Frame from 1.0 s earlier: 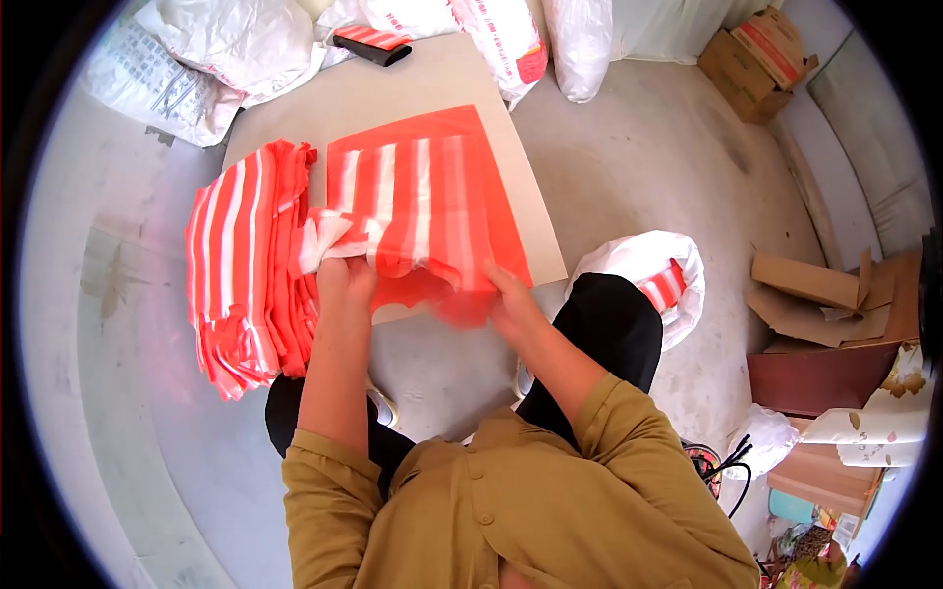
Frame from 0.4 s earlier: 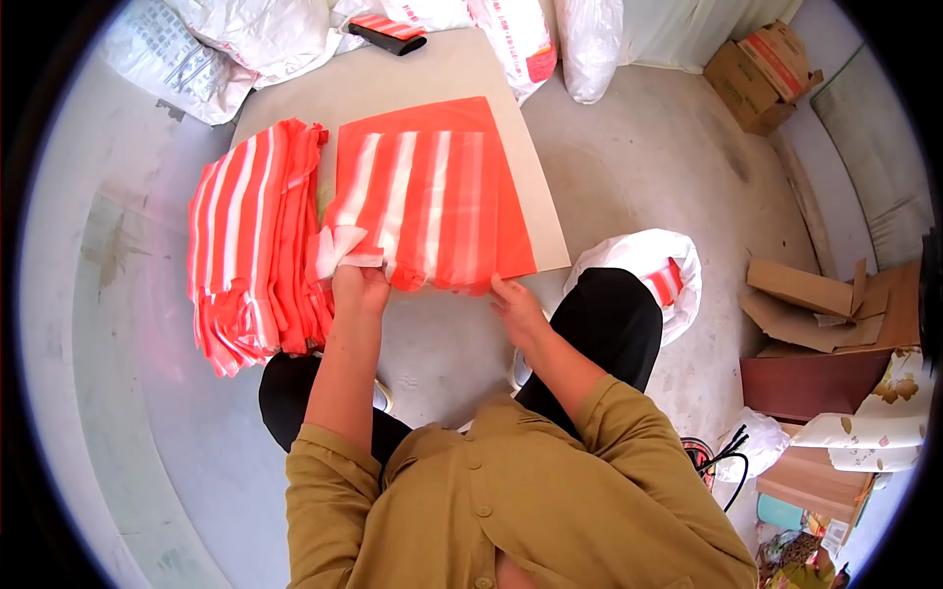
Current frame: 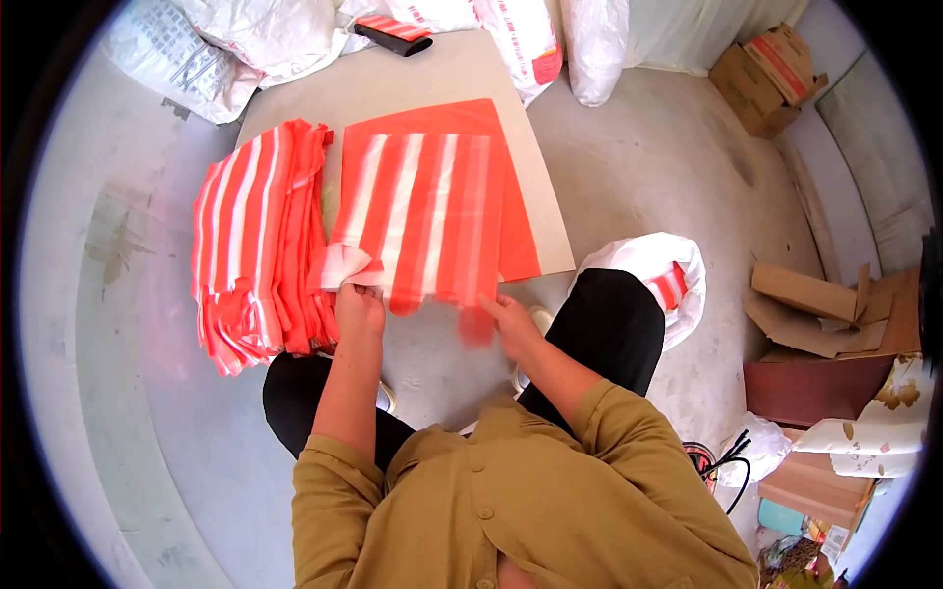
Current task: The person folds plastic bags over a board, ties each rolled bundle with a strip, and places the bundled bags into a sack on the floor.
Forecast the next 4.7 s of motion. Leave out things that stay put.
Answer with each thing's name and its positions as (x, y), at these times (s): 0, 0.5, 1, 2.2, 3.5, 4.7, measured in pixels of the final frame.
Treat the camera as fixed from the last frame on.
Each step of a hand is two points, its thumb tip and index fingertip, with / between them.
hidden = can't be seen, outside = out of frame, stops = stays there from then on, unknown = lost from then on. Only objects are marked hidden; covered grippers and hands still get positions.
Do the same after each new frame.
red and white striped plastic bag: (420, 216) (424, 218) (422, 201) (427, 193) (425, 200) (434, 205)
left hand: (353, 268)/(356, 258) (364, 265)/(360, 257) (373, 260)/(373, 253) (362, 256)/(349, 240) (343, 299)/(347, 295) (387, 326)/(384, 319)
right hand: (479, 295)/(472, 297) (481, 278)/(478, 272) (497, 245)/(494, 243) (510, 258)/(497, 250) (515, 272)/(512, 265) (540, 284)/(547, 270)

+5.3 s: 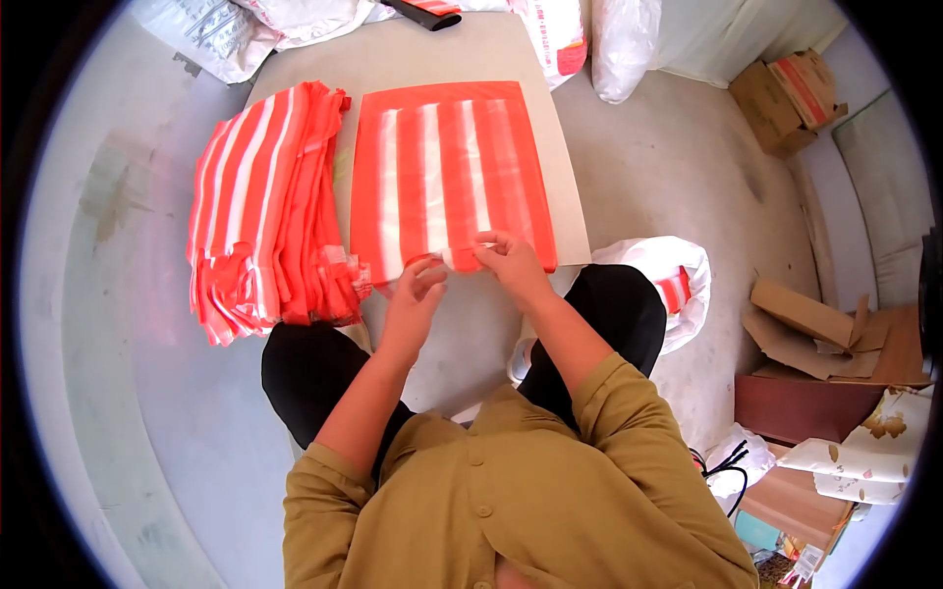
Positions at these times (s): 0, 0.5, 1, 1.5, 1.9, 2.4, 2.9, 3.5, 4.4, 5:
left hand: (439, 287)/(430, 262) (453, 269)/(439, 263) (433, 266)/(448, 264) (433, 288)/(433, 287) (387, 282)/(384, 278) (393, 317)/(387, 313) (437, 248)/(428, 231) (421, 250)/(425, 220) (456, 268)/(464, 246) (457, 268)/(460, 249)
right hand: (478, 250)/(475, 239) (470, 273)/(460, 255) (468, 271)/(463, 263) (476, 288)/(467, 273) (465, 290)/(463, 280) (452, 290)/(443, 275) (449, 225)/(442, 223) (469, 237)/(463, 222) (562, 271)/(568, 278) (544, 277)/(533, 282)

